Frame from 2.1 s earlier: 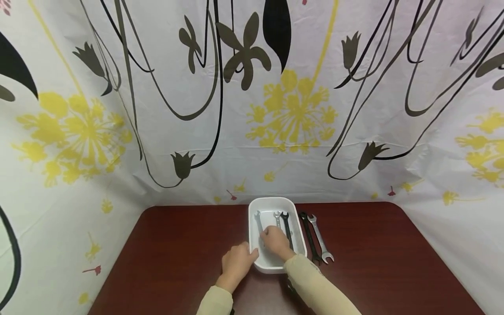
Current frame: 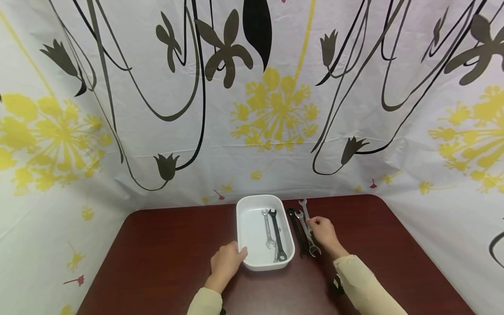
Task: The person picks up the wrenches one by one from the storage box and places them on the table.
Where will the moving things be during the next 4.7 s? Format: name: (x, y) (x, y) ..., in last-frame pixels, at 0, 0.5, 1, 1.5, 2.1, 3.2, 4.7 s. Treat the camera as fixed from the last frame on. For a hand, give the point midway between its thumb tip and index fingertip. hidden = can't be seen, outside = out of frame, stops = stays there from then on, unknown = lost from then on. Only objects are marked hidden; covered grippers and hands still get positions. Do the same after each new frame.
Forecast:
silver open-ended wrench: (308, 220) (316, 226) (315, 229) (317, 230) stops
right hand: (313, 222) (324, 232) (324, 236) (325, 238) (325, 239) (322, 231) (297, 250)

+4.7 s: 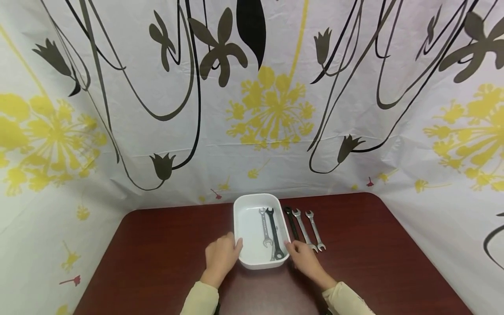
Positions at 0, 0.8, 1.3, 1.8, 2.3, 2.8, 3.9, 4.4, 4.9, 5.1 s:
left hand: (241, 244) (256, 229) (265, 228) (268, 227) (271, 229) (271, 232) (270, 236) stops

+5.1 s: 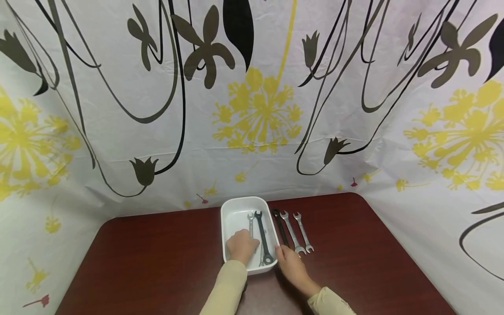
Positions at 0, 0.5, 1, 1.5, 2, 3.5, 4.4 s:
silver open-ended wrench: (252, 231) (252, 232) (253, 231) (253, 226) (250, 216) (213, 235) (216, 240)
left hand: (257, 244) (258, 243) (260, 242) (260, 233) (256, 223) (219, 240) (221, 251)

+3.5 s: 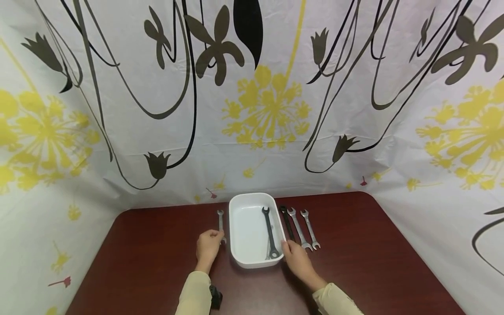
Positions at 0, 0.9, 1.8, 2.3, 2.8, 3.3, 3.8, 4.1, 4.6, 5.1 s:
left hand: (227, 232) (229, 243) (228, 242) (225, 229) (248, 216) (270, 225) (276, 239) stops

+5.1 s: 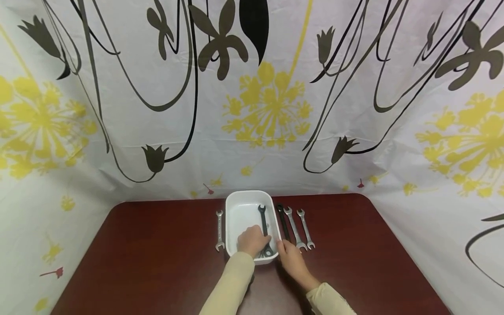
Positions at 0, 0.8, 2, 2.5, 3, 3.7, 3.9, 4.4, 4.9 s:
black combination wrench: (265, 230) (262, 230) (262, 227) (259, 221) (249, 212) (222, 208) (215, 214) (209, 223) (209, 228)
left hand: (270, 239) (268, 238) (268, 234) (265, 230) (256, 220) (228, 216) (221, 220) (215, 229) (214, 233)

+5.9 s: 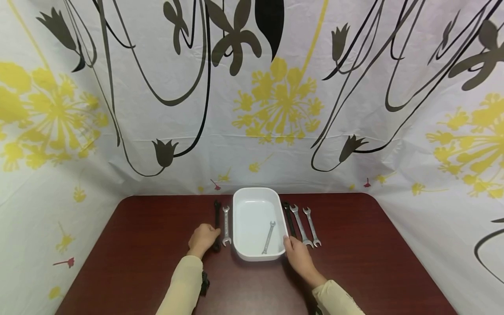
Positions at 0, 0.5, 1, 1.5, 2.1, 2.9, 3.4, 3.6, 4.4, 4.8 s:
left hand: (221, 234) (220, 235) (220, 235) (220, 234) (221, 229) (248, 211) (266, 220) (268, 222) (273, 232) (272, 237)

